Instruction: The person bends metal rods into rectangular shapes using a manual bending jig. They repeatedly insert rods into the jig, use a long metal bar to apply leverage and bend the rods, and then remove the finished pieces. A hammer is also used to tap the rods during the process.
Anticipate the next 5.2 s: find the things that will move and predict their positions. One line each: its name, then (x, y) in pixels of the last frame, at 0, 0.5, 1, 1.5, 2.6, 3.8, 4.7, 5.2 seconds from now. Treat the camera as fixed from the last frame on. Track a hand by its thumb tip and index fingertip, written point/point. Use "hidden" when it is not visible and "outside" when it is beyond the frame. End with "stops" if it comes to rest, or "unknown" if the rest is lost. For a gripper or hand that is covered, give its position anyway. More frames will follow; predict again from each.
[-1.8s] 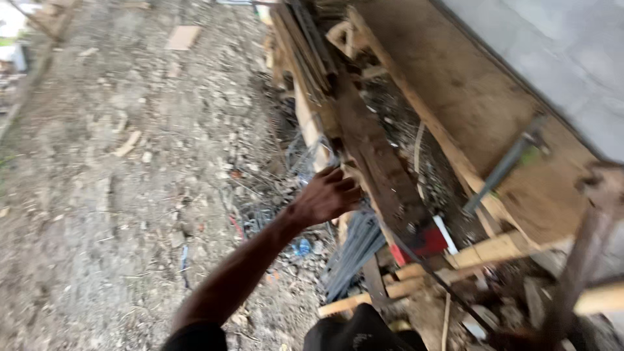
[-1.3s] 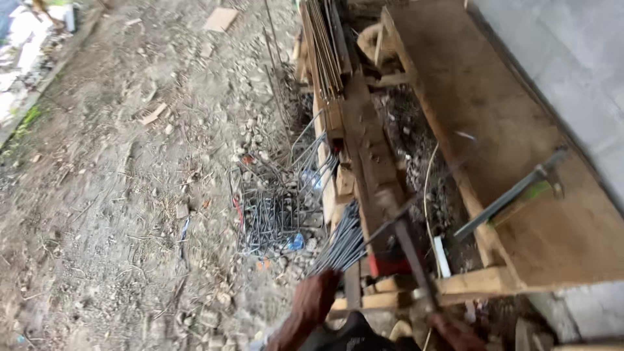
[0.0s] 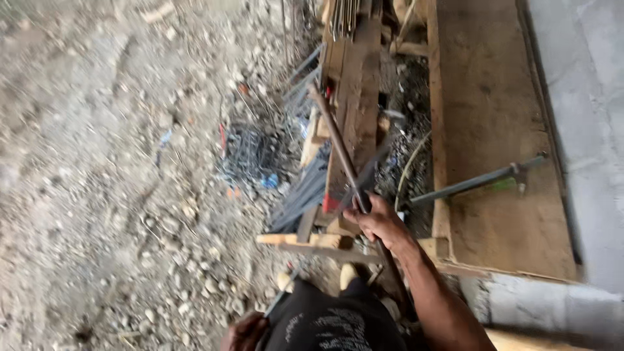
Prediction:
long rusty metal bending bar: (362, 200) (433, 243) (451, 240) (443, 234) (441, 201) (451, 229) (442, 251) (442, 250)
thin steel rod with hooked end: (341, 207) (327, 204) (347, 187) (351, 190) (353, 189) (351, 195) (351, 198) (350, 202)
left hand: (267, 321)/(268, 319) (305, 311)/(311, 316) (332, 289)/(338, 291) (340, 285)/(348, 290) (341, 285)/(347, 295) (341, 289)/(347, 291) stops
right hand: (347, 214)/(357, 212) (428, 246)/(425, 254) (446, 245)/(446, 256) (439, 240)/(433, 243) (445, 212)/(441, 217) (446, 231)/(451, 240) (440, 250)/(446, 260) (441, 251)/(448, 261)

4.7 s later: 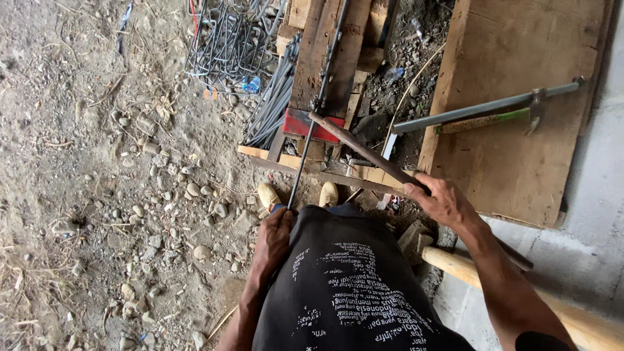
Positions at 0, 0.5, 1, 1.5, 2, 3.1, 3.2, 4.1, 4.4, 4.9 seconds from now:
long rusty metal bending bar: (411, 183) (412, 183) (409, 183) (399, 194) (340, 226) (338, 229) (334, 233) (274, 238) (227, 212) (268, 231)
thin steel rod with hooked end: (316, 113) (313, 118) (312, 122) (314, 126) (304, 122) (309, 120) (307, 121) (305, 115) (301, 115) (308, 118)
left hand: (288, 214)/(297, 217) (290, 212)/(298, 215) (272, 260)/(275, 275) (251, 249)/(244, 264) (187, 189)/(179, 201) (163, 194)/(155, 210) (162, 193)/(154, 208) (144, 90)/(126, 92) (151, 40)/(147, 43) (140, 60)/(124, 60)
right hand: (408, 183)/(413, 193) (409, 184)/(415, 195) (405, 185)/(411, 182) (396, 195)/(402, 211) (335, 225)/(334, 241) (329, 227)/(336, 244) (326, 228)/(334, 245) (264, 227)/(262, 254) (230, 198)/(216, 225) (260, 221)/(266, 242)

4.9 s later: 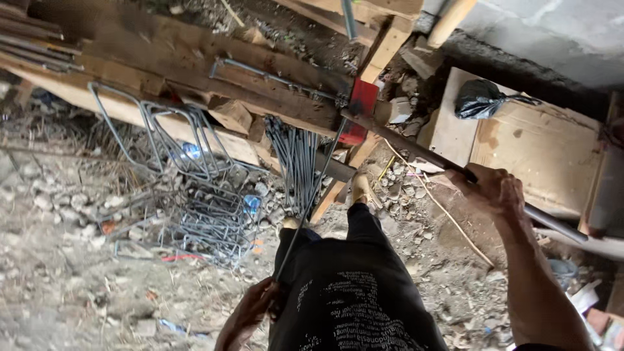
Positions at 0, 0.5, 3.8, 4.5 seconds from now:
long rusty metal bending bar: (456, 170) (466, 136) (400, 50) (306, 0)
thin steel rod with hooked end: (341, 127) (339, 129) (538, 11) outside
left hand: (278, 285)/(277, 301) (280, 287)/(290, 296) outside unknown
right hand: (450, 174)/(462, 175) (458, 138)/(473, 150) (402, 50)/(404, 64) (304, 5)/(318, 10)

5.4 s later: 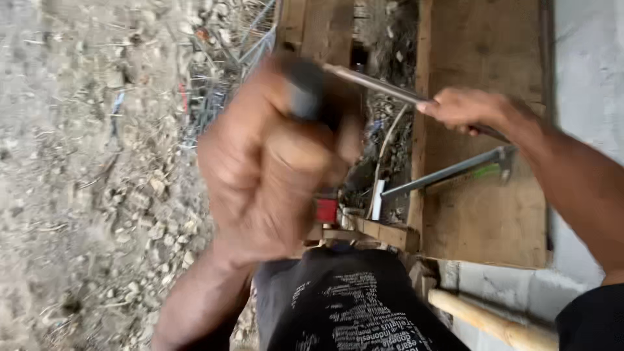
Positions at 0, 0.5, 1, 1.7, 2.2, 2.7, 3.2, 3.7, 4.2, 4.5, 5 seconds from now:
long rusty metal bending bar: (429, 104) (445, 102) (400, 106) (315, 105) (280, 108) (258, 118) (348, 158) (357, 182) (357, 184) (362, 186) (410, 210)
thin steel rod with hooked end: (306, 93) (406, 287) (355, 217) (313, 183) (314, 180) (314, 167) (316, 166) (312, 182) (311, 182) (312, 180) (317, 179)
left hand: (318, 133)/(336, 111) (283, 237)/(336, 224) outside (255, 333)/(263, 330) (285, 341)/(294, 346) (283, 337)/(293, 339) (281, 337)/(289, 342) (284, 325)/(292, 329) (284, 321)/(291, 322) stops
right hand: (419, 102)/(443, 116) (428, 109)/(443, 117) (376, 117)/(384, 121) (299, 119)/(301, 105) (271, 129)/(269, 110) (258, 137)/(259, 126) (347, 163)/(359, 168) (351, 188)/(365, 192) (353, 190)/(368, 195) (360, 194)/(364, 197) (414, 216)/(409, 212)

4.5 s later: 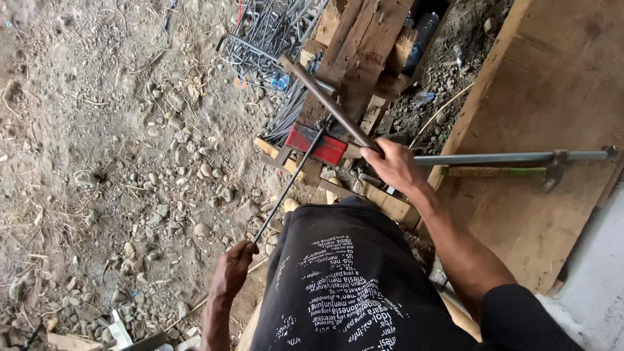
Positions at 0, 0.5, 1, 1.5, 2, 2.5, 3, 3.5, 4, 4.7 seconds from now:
long rusty metal bending bar: (371, 146) (411, 188) (416, 209) (401, 224) (408, 235) (405, 231) (398, 242) (331, 264) (287, 258) (293, 260)
left hand: (251, 248)/(259, 254) (254, 247)/(260, 254) (255, 246)/(259, 258) (254, 246)/(258, 256) (250, 251)/(249, 267) (242, 258)/(243, 274) (233, 249)/(223, 263) (182, 176)/(173, 186) (178, 130)/(172, 140) (178, 130)/(173, 145)
right hand: (365, 154)/(369, 159) (412, 196)/(409, 190) (405, 209)/(415, 205) (391, 222)/(401, 222) (408, 248)/(419, 267) (407, 247)/(420, 269) (400, 257)/(411, 279) (318, 279)/(324, 293) (274, 262)/(266, 287) (282, 264)/(282, 275)

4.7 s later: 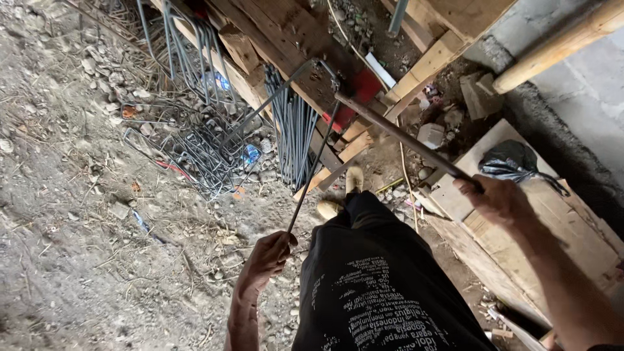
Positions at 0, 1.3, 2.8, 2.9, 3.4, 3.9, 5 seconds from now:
long rusty metal bending bar: (455, 173) (391, 221) (434, 194) (426, 198) (380, 175) (363, 181) (353, 181)
thin steel rod with hooked end: (337, 93) (337, 94) (343, 93) (344, 98) (327, 107) (320, 110) (317, 111)
left hand: (286, 238)/(297, 249) (209, 192)/(227, 193) (235, 193)/(237, 204) (236, 183)/(244, 186) (231, 189)/(242, 196) (223, 158)/(240, 155) (223, 155)/(239, 150)
right hand: (458, 181)/(465, 191) (382, 228)/(394, 252) (440, 210)/(447, 222) (426, 209)/(432, 219) (375, 182)/(387, 209) (355, 191)/(363, 217) (347, 190)/(354, 218)

